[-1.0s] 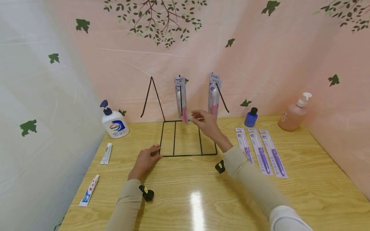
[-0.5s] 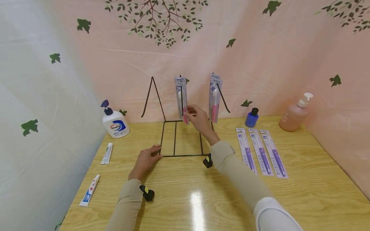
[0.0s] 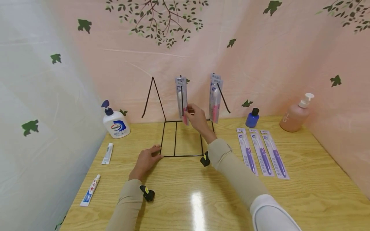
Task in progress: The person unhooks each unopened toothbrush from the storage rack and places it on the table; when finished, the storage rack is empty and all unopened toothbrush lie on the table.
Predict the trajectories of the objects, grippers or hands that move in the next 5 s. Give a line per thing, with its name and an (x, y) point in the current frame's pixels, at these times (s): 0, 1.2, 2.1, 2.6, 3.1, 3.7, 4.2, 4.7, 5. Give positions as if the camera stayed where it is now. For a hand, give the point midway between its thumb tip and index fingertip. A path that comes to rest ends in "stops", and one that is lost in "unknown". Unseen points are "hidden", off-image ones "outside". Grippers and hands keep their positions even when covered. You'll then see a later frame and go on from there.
packaged pink toothbrush: (183, 101) (183, 113) (187, 124) (190, 130) (193, 136) (203, 142) (223, 144) (251, 146) (271, 144)
right hand: (184, 110) (185, 119) (191, 129) (195, 136) (198, 142) (208, 147) (228, 148) (254, 150) (274, 146)

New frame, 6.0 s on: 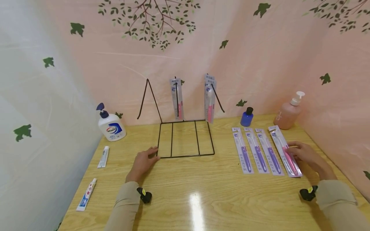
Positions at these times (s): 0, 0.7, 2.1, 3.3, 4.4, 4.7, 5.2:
right hand: (285, 147) (286, 149) (269, 130) (192, 118) (180, 102) stops

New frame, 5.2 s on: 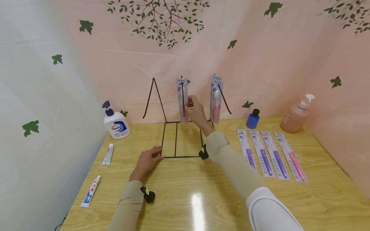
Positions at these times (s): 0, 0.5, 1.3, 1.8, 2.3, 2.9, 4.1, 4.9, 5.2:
packaged pink toothbrush: (183, 101) (184, 105) (185, 118) (186, 126) (188, 135) (194, 144) (254, 145) (303, 147) (312, 152)
right hand: (185, 103) (185, 106) (187, 117) (189, 126) (191, 134) (197, 143) (257, 143) (305, 141) (312, 145)

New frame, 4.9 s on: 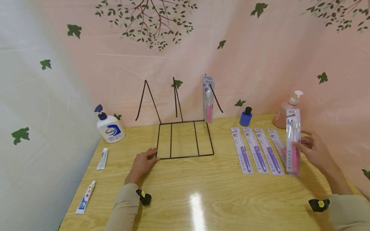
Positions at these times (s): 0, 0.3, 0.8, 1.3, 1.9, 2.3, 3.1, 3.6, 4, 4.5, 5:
packaged pink toothbrush: (293, 142) (302, 146) (304, 152) (301, 156) stops
right hand: (295, 137) (302, 139) (303, 145) (298, 147) (300, 150) (300, 150) (300, 145) (270, 120) (240, 110) (219, 109) (210, 107)

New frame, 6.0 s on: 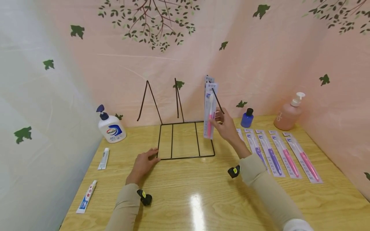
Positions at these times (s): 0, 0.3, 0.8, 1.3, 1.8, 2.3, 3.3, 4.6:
packaged pink toothbrush: (210, 111) (211, 115) (214, 120) (218, 125) (221, 132) (224, 139) (255, 166) (263, 202)
right hand: (212, 113) (213, 118) (216, 124) (220, 129) (223, 136) (228, 143) (258, 168) (263, 200)

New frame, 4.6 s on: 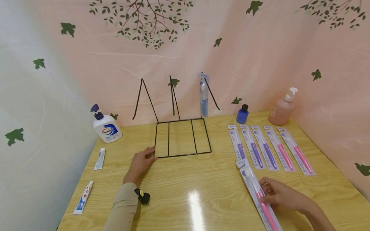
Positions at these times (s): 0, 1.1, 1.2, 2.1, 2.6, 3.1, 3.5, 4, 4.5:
right hand: (259, 194) (265, 201) (265, 202) (257, 157) (232, 120) (216, 109) (210, 103) (204, 100) (203, 102)

